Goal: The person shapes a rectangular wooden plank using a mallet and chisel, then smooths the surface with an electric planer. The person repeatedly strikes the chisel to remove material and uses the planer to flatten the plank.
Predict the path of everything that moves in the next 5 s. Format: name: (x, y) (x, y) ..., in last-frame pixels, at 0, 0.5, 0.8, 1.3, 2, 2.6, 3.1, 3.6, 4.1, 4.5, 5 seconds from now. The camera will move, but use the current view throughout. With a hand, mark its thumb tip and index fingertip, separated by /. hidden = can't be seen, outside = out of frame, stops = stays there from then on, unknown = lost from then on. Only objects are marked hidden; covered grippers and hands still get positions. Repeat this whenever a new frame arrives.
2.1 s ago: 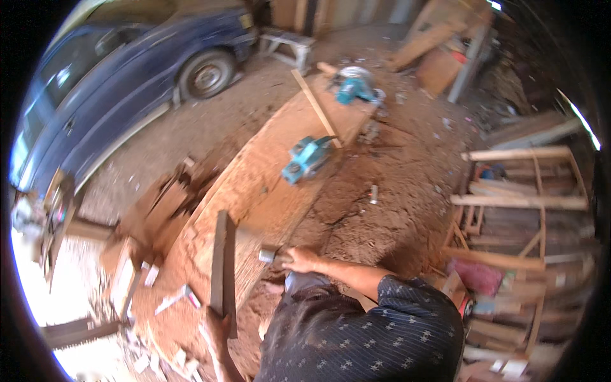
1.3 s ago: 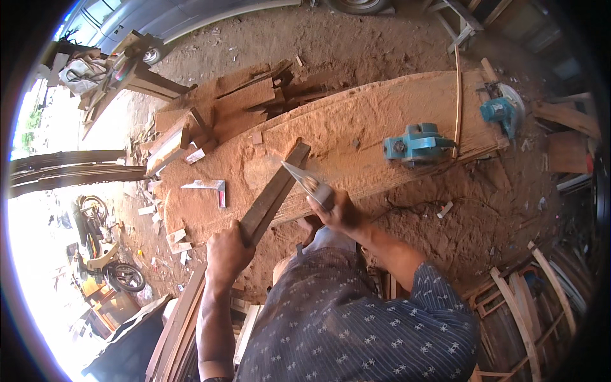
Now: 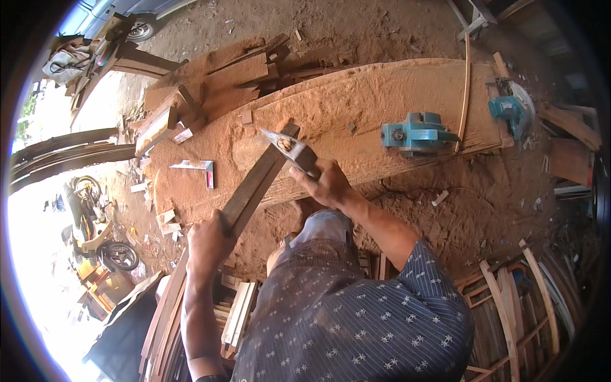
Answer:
dark rectangular wooden plank: (255, 183) (255, 181) (257, 183) (260, 182) (260, 187) (255, 165) (283, 168) (277, 169) (274, 174) (277, 196) (268, 209)
hatchet with wooden handle: (304, 160) (311, 168) (335, 176) (358, 151) stops
left hand: (227, 232)/(219, 226) (227, 233)/(217, 226) (225, 229)/(219, 221) (229, 234)/(221, 226) (226, 242)/(220, 232) (238, 205)/(229, 191) (272, 201)/(290, 203) (265, 200)/(288, 204) (263, 206)/(276, 208) (269, 226)/(261, 228) (260, 244)/(242, 231)
right hand: (296, 176)/(299, 169) (302, 181)/(307, 179) (318, 173)/(322, 171) (333, 142)/(341, 135) (287, 171)/(284, 151) (294, 205)/(302, 189) (289, 196)/(298, 203) (287, 176)/(302, 198) (282, 187)/(288, 197) (281, 183)/(285, 171) (262, 185)/(264, 182)

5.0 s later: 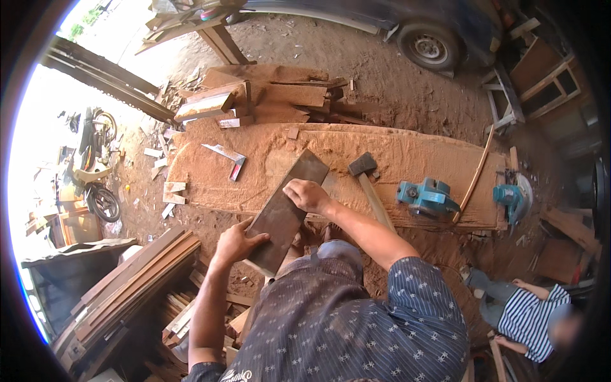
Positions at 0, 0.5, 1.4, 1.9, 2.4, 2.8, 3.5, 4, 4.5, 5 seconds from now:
dark rectangular wooden plank: (285, 213) (269, 232) (257, 202) (283, 195) (288, 199) (288, 199) (288, 199) (292, 196) (288, 195) (287, 196)
red-handled pincers: hidden hidden hidden hidden (285, 372) (280, 367) (254, 257) (309, 175) (295, 170) (312, 185)
left hand: (269, 238)/(254, 223) (252, 254)/(243, 229) (245, 276)/(250, 275) (268, 314)/(272, 315) (288, 362)/(300, 363) (278, 368)/(283, 363) (280, 269)/(280, 263) (282, 199)/(265, 192) (285, 198)/(265, 186) (280, 188)/(276, 185)
right hand: (288, 192)/(290, 190) (293, 228)/(273, 197) (289, 211)/(268, 176) (309, 199)/(294, 169) (321, 240)/(312, 216) (279, 288)/(277, 271) (268, 257)/(271, 254) (321, 175)/(320, 170) (309, 179)/(311, 173) (328, 192)/(325, 183)

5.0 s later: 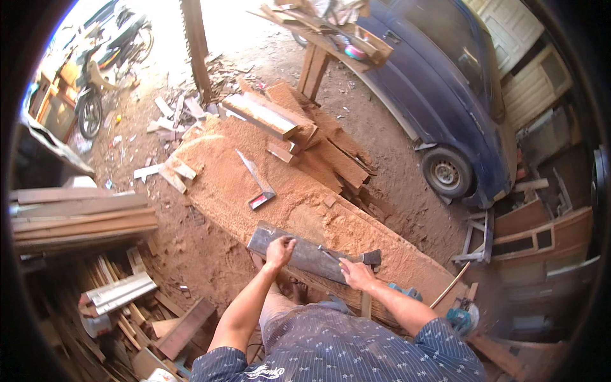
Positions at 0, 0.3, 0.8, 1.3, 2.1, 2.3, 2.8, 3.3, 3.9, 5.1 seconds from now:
dark rectangular wooden plank: (306, 257) (306, 257) (306, 257) (306, 257) (298, 255) (299, 253) (288, 255) (273, 253) (302, 242) (300, 253)
hatchet with wooden handle: (368, 284) (368, 284) (368, 284) (368, 284) (368, 284) (368, 284) (368, 284) (364, 276) (366, 266) (345, 237)
red-handled pincers: (337, 260) (324, 255) (311, 243) (355, 266) (382, 277) stops
left hand: (297, 243)/(292, 237) (304, 235)/(305, 237) (305, 111)/(302, 121) (286, 148)/(284, 160) (254, 281)/(251, 282) (283, 279)/(280, 279) (316, 275)/(311, 279) (302, 290)/(281, 285) (305, 291)/(288, 272) (293, 306)/(279, 287)
right hand: (342, 269)/(341, 260) (331, 269)/(330, 255) (313, 255)/(317, 245) (353, 278)/(355, 280) (337, 273)/(346, 272) (338, 268)/(344, 274) (340, 276)/(342, 276) (356, 276)/(366, 268) (353, 257)/(354, 254) (329, 234)/(330, 235)

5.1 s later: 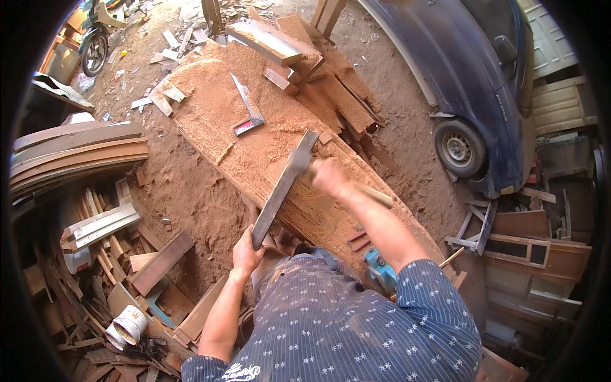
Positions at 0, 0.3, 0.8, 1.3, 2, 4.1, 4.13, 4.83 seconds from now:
dark rectangular wooden plank: (283, 190) (283, 191) (290, 182) (292, 182) (287, 178) (294, 174) stops
hatchet with wooden handle: (334, 179) (366, 161) (343, 179) (314, 199) (335, 185) (309, 202) (310, 205) (325, 190)
left hand: (264, 249)/(252, 225) (263, 248)/(247, 228) (277, 225)/(263, 207) (276, 227)/(264, 207) (274, 221)/(262, 207) (278, 220)/(266, 203) stops
right hand: (317, 173)/(319, 174) (344, 142)/(352, 143) (330, 156)/(333, 170) (304, 202)/(314, 201) (330, 182)/(336, 186) (303, 208)/(308, 205) (301, 211)/(306, 208) (309, 197)/(315, 191)

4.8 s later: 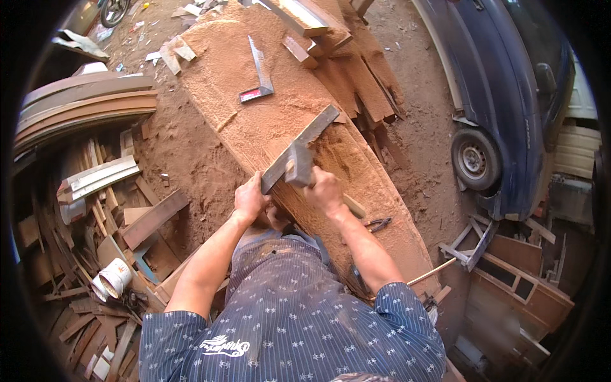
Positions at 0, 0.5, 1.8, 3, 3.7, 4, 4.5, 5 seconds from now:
dark rectangular wooden plank: (294, 152) (292, 153) (284, 160) (282, 162) (274, 160) (280, 157) (280, 160) (290, 154)
hatchet with wooden handle: (320, 183) (341, 162) (343, 166) (365, 173) (371, 167) (359, 181) (348, 187) (337, 192)
left hand: (268, 197)/(261, 176) (264, 196)/(259, 172) (254, 198)/(250, 179) (253, 196)/(246, 178) (250, 192)/(239, 173) (252, 193)/(242, 176) (250, 197)/(244, 177) (270, 179)/(259, 156)
right hand: (304, 184)/(312, 178) (319, 159)/(328, 151) (320, 161)/(330, 164) (344, 149)/(347, 146) (343, 150)/(344, 146) (340, 158)/(340, 155) (328, 166)/(329, 167) (321, 181)/(326, 187)

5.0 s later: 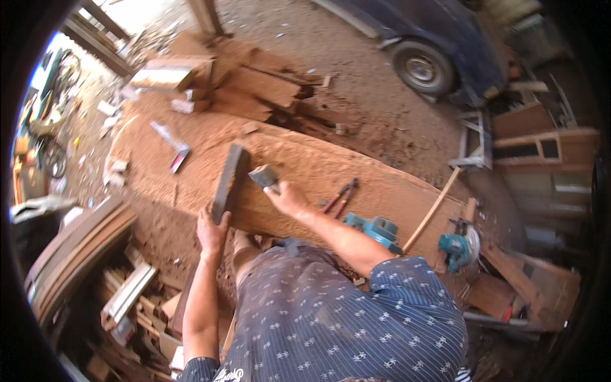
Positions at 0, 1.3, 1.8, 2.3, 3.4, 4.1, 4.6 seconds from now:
dark rectangular wooden plank: (229, 185) (231, 176) (232, 199) (231, 198) (198, 225) (189, 227) (193, 224)
hatchet with wooden handle: (278, 190) (293, 219) stops
red-handled pincers: (341, 200) (339, 179) (274, 206) (270, 203) (496, 241) (332, 202) (251, 188)
left hand: (227, 215)/(208, 204) (230, 181)/(221, 177) (228, 176)/(226, 178) (239, 182)/(228, 176) (183, 271)/(171, 255) (176, 272)/(164, 249) (185, 272)/(166, 248)
right hand: (266, 189)/(276, 190) (335, 168)/(332, 176) (274, 204)/(273, 195) (270, 202)/(271, 195) (501, 233)/(499, 230) (329, 202)/(333, 197) (258, 199)/(250, 181)

